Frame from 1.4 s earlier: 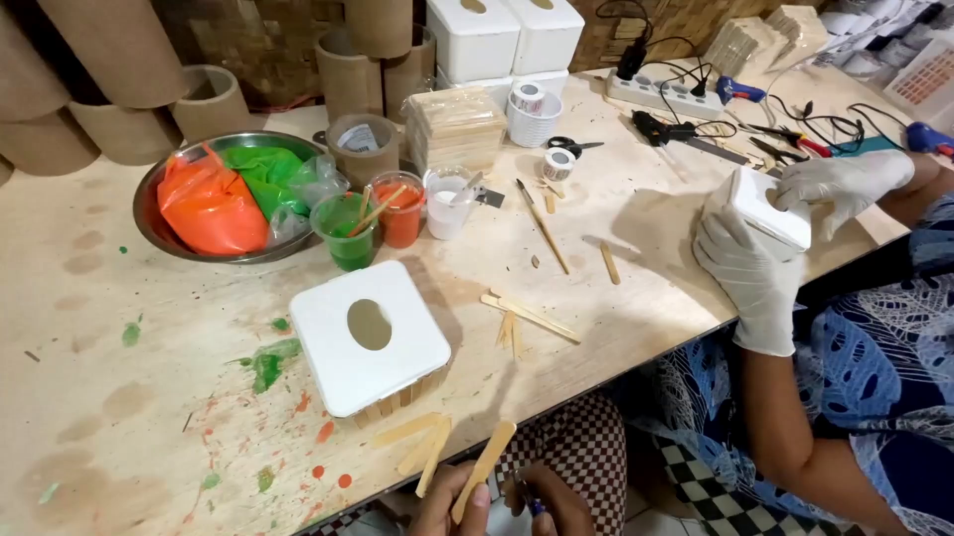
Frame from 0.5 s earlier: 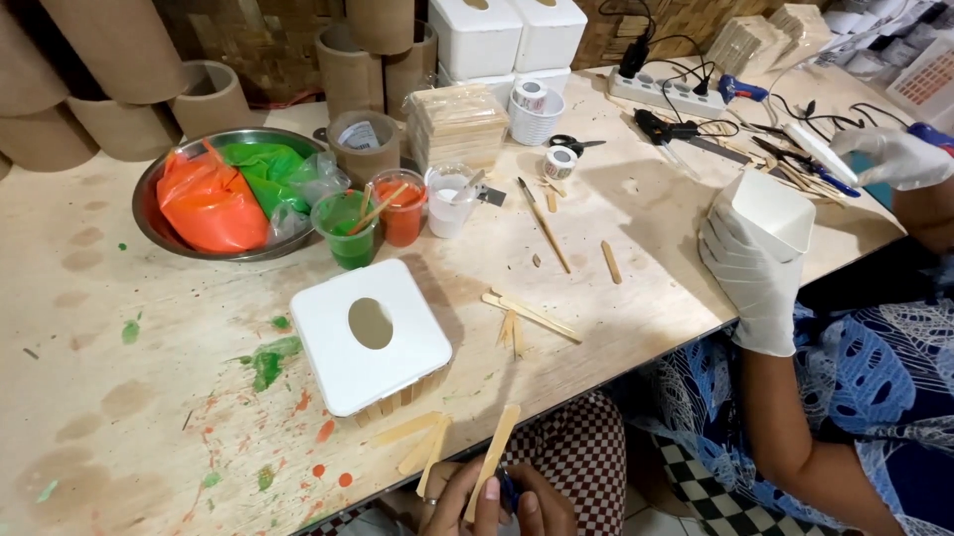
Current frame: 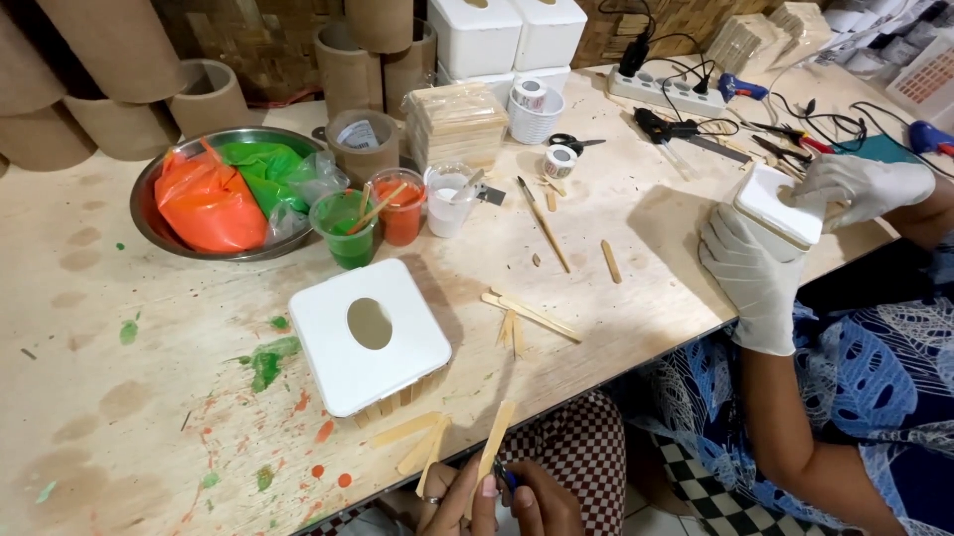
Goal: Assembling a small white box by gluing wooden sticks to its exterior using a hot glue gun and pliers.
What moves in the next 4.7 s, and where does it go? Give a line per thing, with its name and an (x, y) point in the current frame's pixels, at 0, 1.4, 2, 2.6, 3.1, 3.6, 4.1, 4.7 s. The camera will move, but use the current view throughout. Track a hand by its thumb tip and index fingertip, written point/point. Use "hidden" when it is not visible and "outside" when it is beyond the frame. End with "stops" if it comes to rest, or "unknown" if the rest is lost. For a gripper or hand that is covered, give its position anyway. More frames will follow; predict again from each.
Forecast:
wooden craft stick: (490, 453) (488, 452) (487, 448) (483, 440) (484, 438) (486, 438) (484, 435) (512, 468)
blue-handled cutting pliers: (505, 476) (502, 486) (496, 476) (498, 469) (498, 475) (496, 463) (499, 458) (586, 414)
left hand: (487, 477)/(496, 457) (484, 481)/(490, 456) (484, 476)/(487, 456) (474, 464)/(490, 460) (470, 462)/(490, 466) (484, 463)/(500, 468) (476, 460)/(484, 453) (487, 483)/(509, 509)
right hand: (523, 472)/(493, 492) (487, 482)/(530, 474) (488, 483)/(504, 472) (497, 484)/(502, 462) (479, 487)/(521, 462) (493, 465)/(491, 478) (506, 450)/(497, 484) (521, 437)/(532, 435)

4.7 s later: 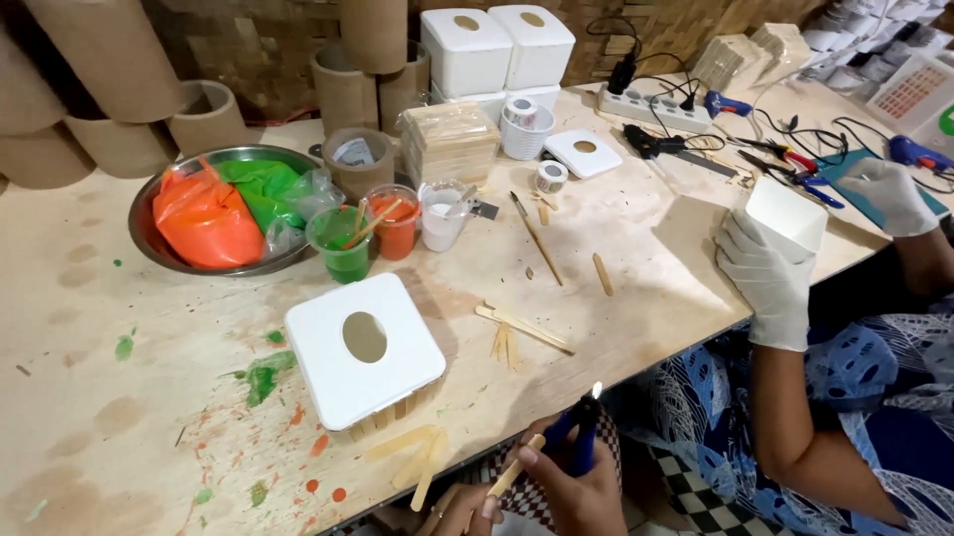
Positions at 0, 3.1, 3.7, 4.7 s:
blue-handled cutting pliers: (581, 421) (578, 440) (589, 428) (521, 416)
right hand: (517, 445)/(528, 443) (550, 467)/(533, 464) (535, 457)/(535, 437) (504, 467)/(501, 465)

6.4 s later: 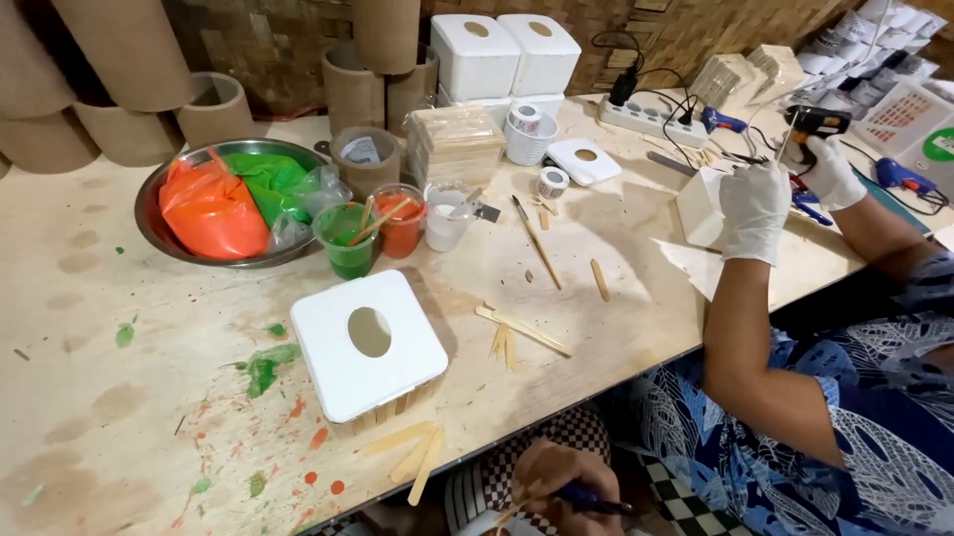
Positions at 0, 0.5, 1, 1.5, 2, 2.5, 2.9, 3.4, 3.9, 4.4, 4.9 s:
wooden craft stick: (508, 515) (469, 483) (475, 506) (460, 472) (473, 475) (464, 469) (465, 469) (466, 470) (466, 469) (469, 475) (460, 468)
blue-handled cutting pliers: (587, 500) (563, 447) (619, 430) (577, 323) (518, 476) (513, 479) (508, 475) (506, 472) (506, 471) (508, 476) (496, 466)
short wooden stick offcut: hidden (502, 452) (539, 441) (547, 374) (554, 315) stops
right hand: (537, 493)/(533, 485) (512, 446)/(527, 438) (571, 437)/(582, 432) (546, 324)/(550, 315) (483, 481)/(489, 468) (483, 496)/(490, 460) (476, 505)/(487, 453) (475, 502)/(488, 450) (474, 498)/(489, 449) (475, 494)/(483, 461) (478, 465)/(489, 462)

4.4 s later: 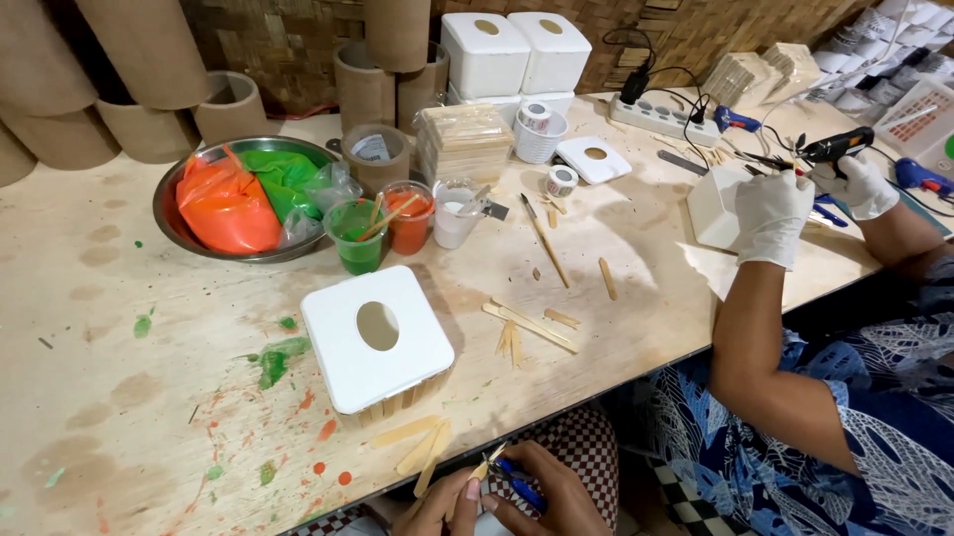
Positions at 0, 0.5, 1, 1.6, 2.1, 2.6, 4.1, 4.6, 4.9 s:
wooden craft stick: (475, 475) (467, 468) (495, 454) (496, 461) (497, 463) (492, 458) (487, 472) stops
blue-handled cutting pliers: (514, 476) (502, 467) (523, 455) (544, 469) (540, 482) (532, 473) (531, 484) stops
left hand: (476, 480)/(480, 476) (467, 474)/(473, 464) (493, 461)/(504, 447) (494, 466)/(512, 467) (496, 467)/(509, 471) (496, 466)/(505, 460) (497, 462)/(499, 472) stops
right hand: (481, 493)/(489, 462) (484, 465)/(495, 463) (498, 450)/(500, 456) (507, 474)/(521, 468) (499, 486)/(514, 475) (502, 474)/(514, 466) (504, 480)/(513, 478) stops

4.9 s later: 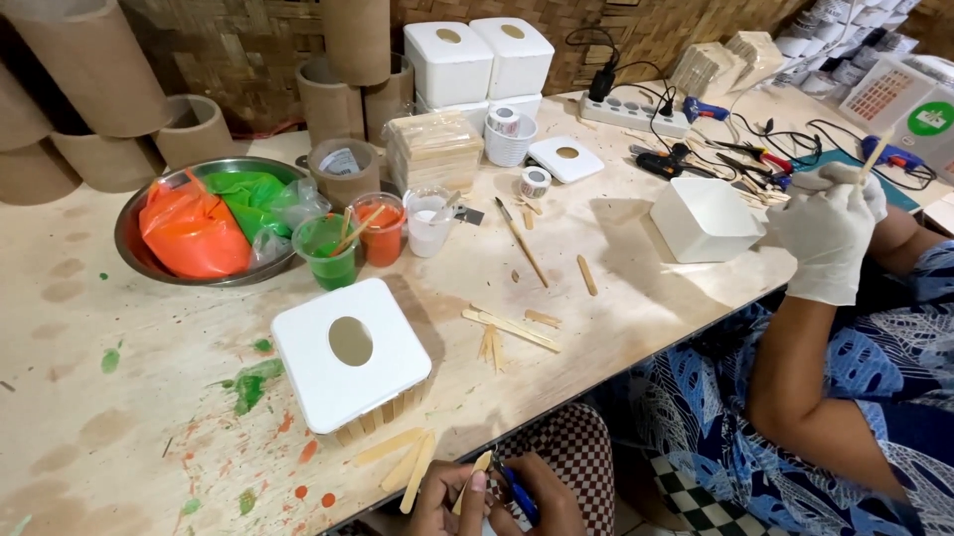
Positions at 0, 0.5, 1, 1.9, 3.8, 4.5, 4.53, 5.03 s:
wooden craft stick: (473, 479) (473, 479) (475, 467) (527, 456) (467, 428) stops
blue-handled cutting pliers: (514, 488) (510, 485) (504, 471) (546, 462) (490, 415) hidden hidden hidden
left hand: (481, 473)/(482, 479) (480, 472)/(483, 484) (478, 460)/(491, 474) (513, 504)/(514, 487) (536, 443)/(518, 424) (518, 427)/(496, 399) (516, 428)/(497, 402) (495, 438)/(487, 405)
right hand: (492, 486)/(496, 483) (486, 485)/(496, 486) (487, 466)/(509, 492) (523, 442)/(518, 470) (495, 420)/(520, 465) (495, 420)/(526, 456) (496, 420)/(527, 455) (488, 411)/(524, 449)

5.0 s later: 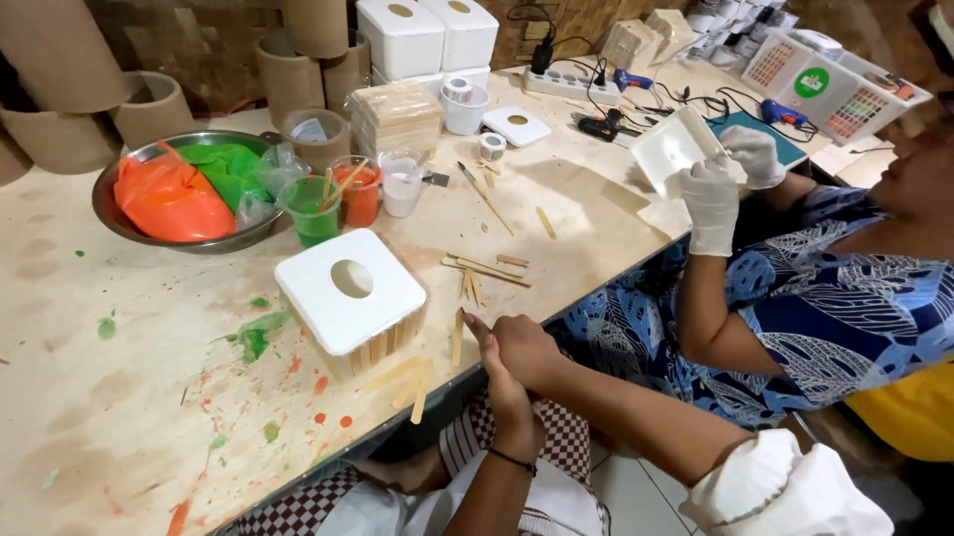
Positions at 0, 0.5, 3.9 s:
wooden craft stick: (458, 339) (458, 339) (486, 396)
left hand: (486, 345)/(473, 328) (509, 352)/(490, 331) (484, 396)/(502, 419)
right hand: (473, 337)/(508, 362) (486, 357)/(512, 371) (513, 390)/(501, 434)

